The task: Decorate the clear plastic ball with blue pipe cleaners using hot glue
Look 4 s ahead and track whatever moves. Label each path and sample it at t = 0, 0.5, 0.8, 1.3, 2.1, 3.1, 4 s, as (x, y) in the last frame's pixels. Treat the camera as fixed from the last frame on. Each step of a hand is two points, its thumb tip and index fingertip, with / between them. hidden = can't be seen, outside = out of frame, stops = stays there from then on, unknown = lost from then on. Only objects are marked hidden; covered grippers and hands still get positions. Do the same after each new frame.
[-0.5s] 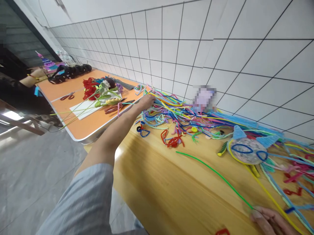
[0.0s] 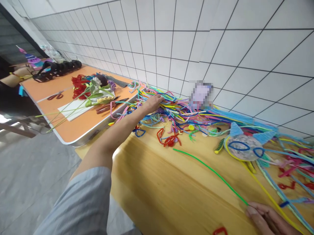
blue pipe cleaner: hidden hidden hidden hidden hidden (221, 167) (228, 169)
left hand: (158, 106)/(164, 103) (157, 106)/(162, 104) (157, 106)/(162, 104) (158, 106)/(161, 103) (159, 105)/(163, 103) (159, 105)/(164, 102) (191, 147)/(193, 150)

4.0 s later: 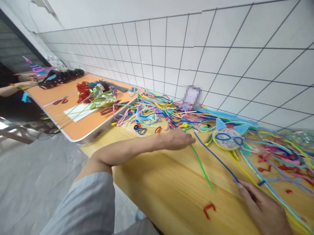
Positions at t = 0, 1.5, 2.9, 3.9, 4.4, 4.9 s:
green pipe cleaner: (200, 162) hidden hidden (161, 106) stops
blue pipe cleaner: (216, 157) (206, 153) stops
blue pipe cleaner: hidden hidden hidden (213, 162) (199, 168) (189, 157)
bunch of multicolored pipe cleaners: (157, 103) (162, 98) (162, 99) (164, 104) stops
left hand: (184, 141)/(186, 143) (161, 99)/(162, 99) (162, 98)/(163, 98) (165, 88)/(165, 88) (241, 198)/(235, 196) (224, 174)/(220, 178)
right hand: (237, 185)/(233, 183) (233, 179)/(235, 176) unknown

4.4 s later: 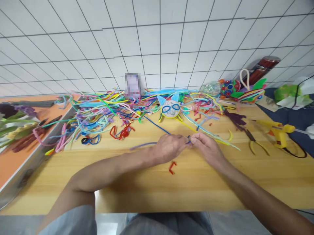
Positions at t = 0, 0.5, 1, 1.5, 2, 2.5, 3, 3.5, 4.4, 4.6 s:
blue pipe cleaner: (157, 143) (145, 140) (147, 139) (147, 141) (147, 140) (147, 141) (148, 137) (155, 138) (169, 139) (169, 138)
left hand: (187, 146)/(185, 147) (172, 137)/(173, 141) (168, 137)/(170, 139) (170, 141)/(171, 143) (170, 140)/(173, 140) (169, 140)/(173, 139) (165, 138)/(169, 136) (165, 140)/(170, 137) stops
right hand: (190, 138)/(191, 142) (174, 136)/(176, 140) (172, 138)/(175, 137) (174, 138)/(174, 137) (173, 137)/(173, 138) (174, 137)/(173, 138) (177, 135)/(177, 139) (174, 136)/(173, 132) (177, 133)/(173, 139) (177, 133)/(173, 137)

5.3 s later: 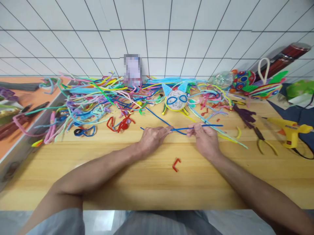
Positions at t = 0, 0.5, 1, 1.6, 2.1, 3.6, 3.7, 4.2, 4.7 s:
blue pipe cleaner: (183, 129) (197, 129) (212, 135) (221, 134) (219, 130) (208, 130) (206, 128) (199, 120) (195, 168)
left hand: (168, 132)/(172, 128) (168, 133)/(172, 129) (169, 135)/(174, 131) (168, 132)/(170, 130) (172, 130)/(169, 135) (171, 130)/(167, 135) (171, 130)/(166, 135) (169, 130)/(165, 136) (173, 124)/(174, 132)
right hand: (194, 125)/(187, 129) (189, 127)/(182, 131) (183, 131)/(177, 133) (190, 126)/(184, 131) (194, 124)/(187, 128) (190, 125)/(183, 129) (193, 123)/(185, 128) (217, 111)/(204, 117) (185, 136)/(188, 150)

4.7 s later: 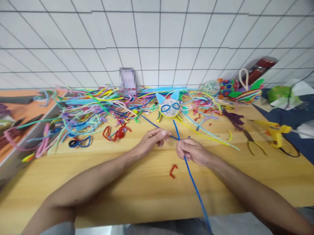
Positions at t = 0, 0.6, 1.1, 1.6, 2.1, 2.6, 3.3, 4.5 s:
blue pipe cleaner: (190, 173) (189, 176) (191, 174) (195, 169) (194, 166) (190, 160) stops
left hand: (167, 131)/(169, 138) (167, 131)/(164, 137) (168, 135)/(170, 137) (165, 131)/(166, 136) (165, 130)/(162, 135) (162, 127)/(161, 132) stops
right hand: (178, 142)/(183, 155) (172, 148)/(179, 162) (173, 146)/(181, 160) (174, 146)/(184, 159) (175, 146)/(182, 156) (169, 148)/(167, 155) (171, 145)/(168, 152) (171, 146)/(168, 152)

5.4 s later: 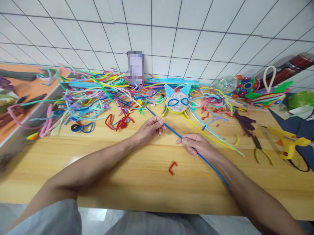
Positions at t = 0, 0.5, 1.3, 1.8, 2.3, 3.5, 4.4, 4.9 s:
blue pipe cleaner: (198, 153) (198, 158) (197, 165) (190, 157) (190, 155) (188, 152) stops
clear plastic ball with blue ears and eyes: (178, 102) (178, 102) (178, 102) (178, 102) (178, 102) (178, 102) (179, 103) (177, 115)
left hand: (167, 122)/(162, 124) (171, 126)/(169, 129) (173, 136)/(170, 137) (170, 127)/(167, 130) (168, 125)/(164, 123) (157, 116)/(154, 112) (177, 114)/(172, 101) (174, 125)/(169, 108)
right hand: (179, 139)/(175, 144) (179, 139)/(175, 143) (174, 144)/(178, 146) (175, 144)/(178, 147) (175, 142)/(175, 146) (193, 124)/(193, 120) (184, 108)/(187, 103) (183, 118)/(185, 112)

